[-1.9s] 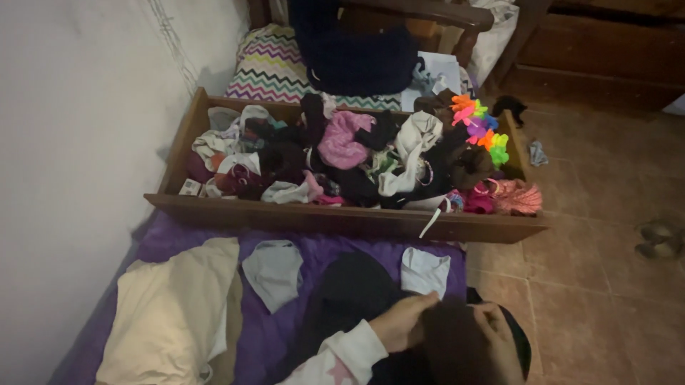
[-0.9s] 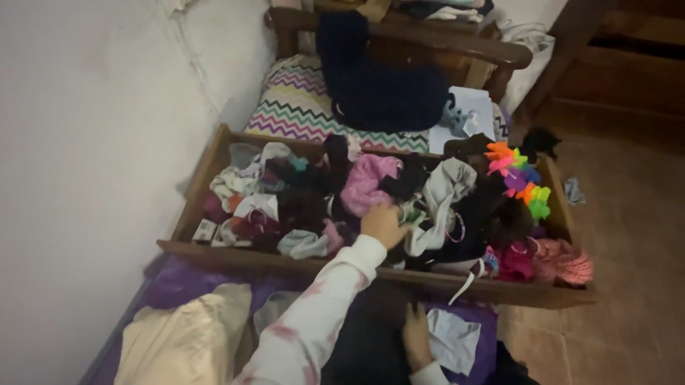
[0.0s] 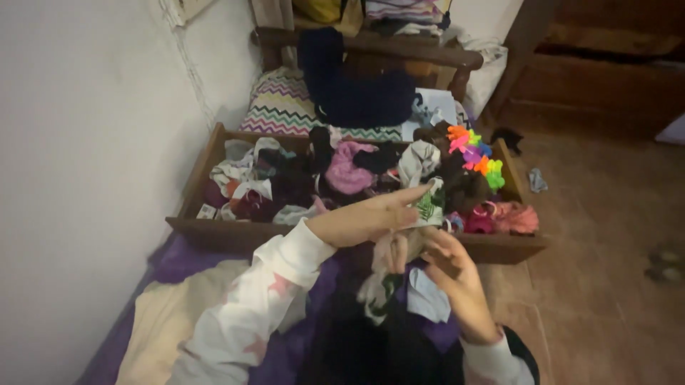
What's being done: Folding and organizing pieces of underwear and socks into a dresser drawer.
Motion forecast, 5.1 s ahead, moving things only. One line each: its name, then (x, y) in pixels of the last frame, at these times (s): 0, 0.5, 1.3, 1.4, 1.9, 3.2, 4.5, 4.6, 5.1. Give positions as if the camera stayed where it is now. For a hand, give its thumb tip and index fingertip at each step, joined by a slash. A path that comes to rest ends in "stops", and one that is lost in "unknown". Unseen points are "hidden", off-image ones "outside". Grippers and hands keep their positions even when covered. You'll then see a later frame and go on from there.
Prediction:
green leaf-print thong: (412, 227) (397, 244) (408, 253) (410, 256) (470, 287) (424, 278) (381, 310) stops
left hand: (411, 208)/(430, 184) (397, 245)/(422, 233) (360, 272)/(367, 231) (361, 277)/(371, 238) (361, 289)/(365, 284) (313, 262)/(320, 256) (325, 299)/(332, 266) (334, 311)/(337, 268) (343, 330)/(346, 275)
right hand: (431, 265)/(432, 234) (412, 260)/(410, 249) (540, 269)/(519, 280) (563, 265)/(532, 264) (643, 289)/(583, 258) (604, 290)/(601, 300) (465, 314)/(459, 299) (464, 311)/(458, 297) (465, 296)/(456, 289)

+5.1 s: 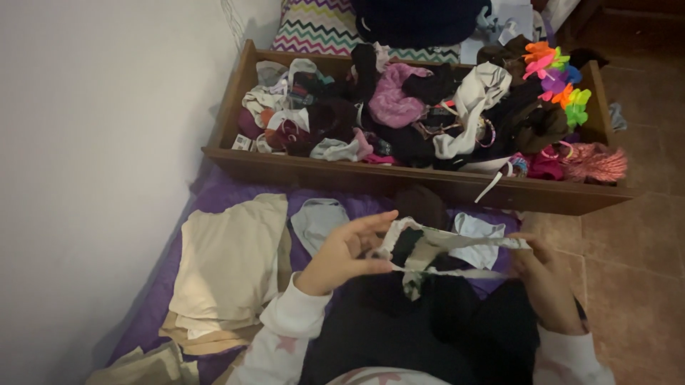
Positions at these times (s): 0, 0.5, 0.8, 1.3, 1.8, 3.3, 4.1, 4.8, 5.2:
green leaf-print thong: (423, 255) (422, 235) (404, 257) (405, 239) (401, 288) (404, 284) (404, 300) stops
left hand: (389, 268)/(395, 213) (343, 249)/(342, 235) (339, 285)/(334, 283) (328, 242)/(342, 246) (335, 317)/(334, 311) (406, 331)/(404, 319) (372, 326)/(372, 324) (349, 252)/(352, 245) (342, 249)/(343, 241)
right hand: (518, 247)/(508, 239) (501, 256)/(493, 245) (469, 280)/(461, 275) (486, 246)/(486, 246) (482, 323)/(478, 327) (492, 277)/(471, 249) (476, 276)/(459, 267) (456, 284)/(458, 275) (466, 291)/(468, 272)

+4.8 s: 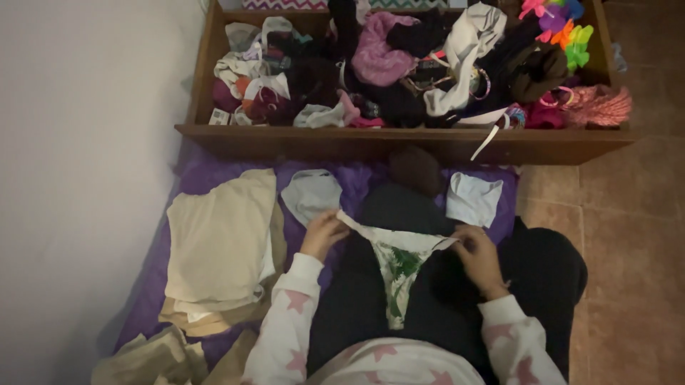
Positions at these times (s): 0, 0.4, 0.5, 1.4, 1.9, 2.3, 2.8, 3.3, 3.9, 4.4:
green leaf-print thong: (399, 262) (398, 262) (399, 260) (397, 248) (410, 243) (405, 246) (388, 237) (393, 236) (400, 234) (387, 253)
left hand: (340, 218)/(344, 211) (332, 216)/(333, 207) (331, 220)/(331, 207) (346, 213)/(347, 212) (417, 268)/(413, 246) (406, 277)/(409, 249) (389, 279)/(393, 258) (372, 250)/(382, 230) (381, 229)/(383, 224) (367, 248)/(363, 246)
right hand: (451, 244)/(453, 234) (461, 250)/(462, 231) (453, 266)/(451, 241) (409, 261)/(414, 263) (416, 267)/(414, 250) (446, 243)/(452, 230) (400, 264)/(392, 241) (395, 255)/(395, 223) (407, 209)/(400, 200) (401, 223)/(401, 211)

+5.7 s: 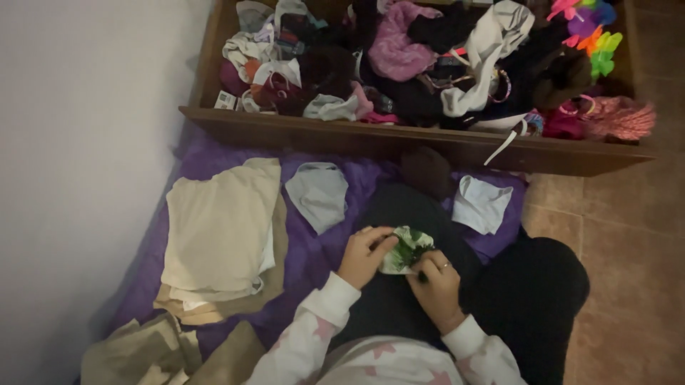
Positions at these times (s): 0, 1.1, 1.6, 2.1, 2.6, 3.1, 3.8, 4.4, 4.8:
red panties with white trim: (276, 94) (276, 94) (276, 94) (290, 30) outside (547, 152) outside outside (548, 352)
left hand: (394, 239)/(393, 233) (334, 185)/(330, 180) (276, 68)/(270, 65) outside outside unknown

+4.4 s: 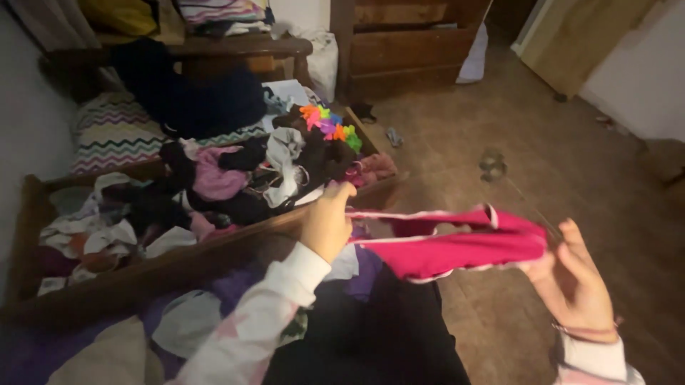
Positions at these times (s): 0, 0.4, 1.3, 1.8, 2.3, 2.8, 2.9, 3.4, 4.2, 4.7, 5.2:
red panties with white trim: (449, 246) (430, 341) (462, 351) (557, 342) (493, 282) (421, 362) (420, 359) (418, 357) (418, 356) (423, 350) outside
left hand: (348, 217)/(353, 200) (378, 365)/(374, 353) (436, 302)/(442, 289) (436, 305)/(420, 286) (407, 242)/(393, 239) outside/(341, 384) outside/(359, 379) (440, 296)/(432, 300) (389, 339)/(379, 319) (360, 366)/(371, 353) (380, 300)/(381, 297)
right hand: (563, 251)/(559, 236) outside/(514, 382) (551, 366)/(542, 342) outside (629, 320)/(624, 315) outside outside (439, 304)/(435, 306) (464, 368)/(459, 357) outside (596, 370)/(563, 359)

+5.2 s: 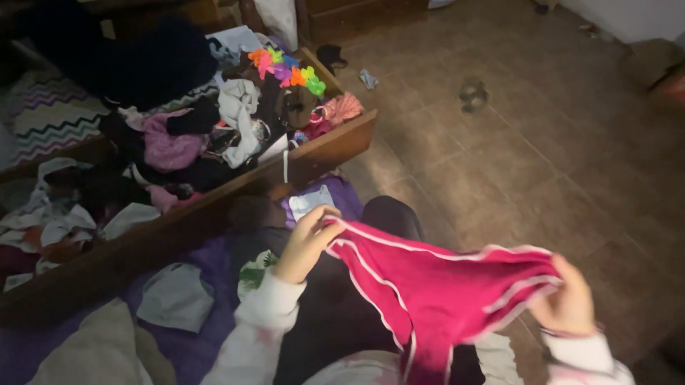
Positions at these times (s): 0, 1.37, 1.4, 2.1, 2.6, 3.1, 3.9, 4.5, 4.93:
red panties with white trim: (439, 294) (458, 363) (447, 327) (399, 259) (398, 268) (403, 262) (406, 264) (409, 250) (412, 245)
right hand: (554, 258)/(525, 255) (476, 379)/(461, 359) (482, 359)/(466, 339) (445, 309)/(438, 294) (430, 242)/(429, 241) (471, 227)/(464, 220) (444, 250)/(436, 262) (454, 246)/(443, 247) (466, 229)/(460, 230)

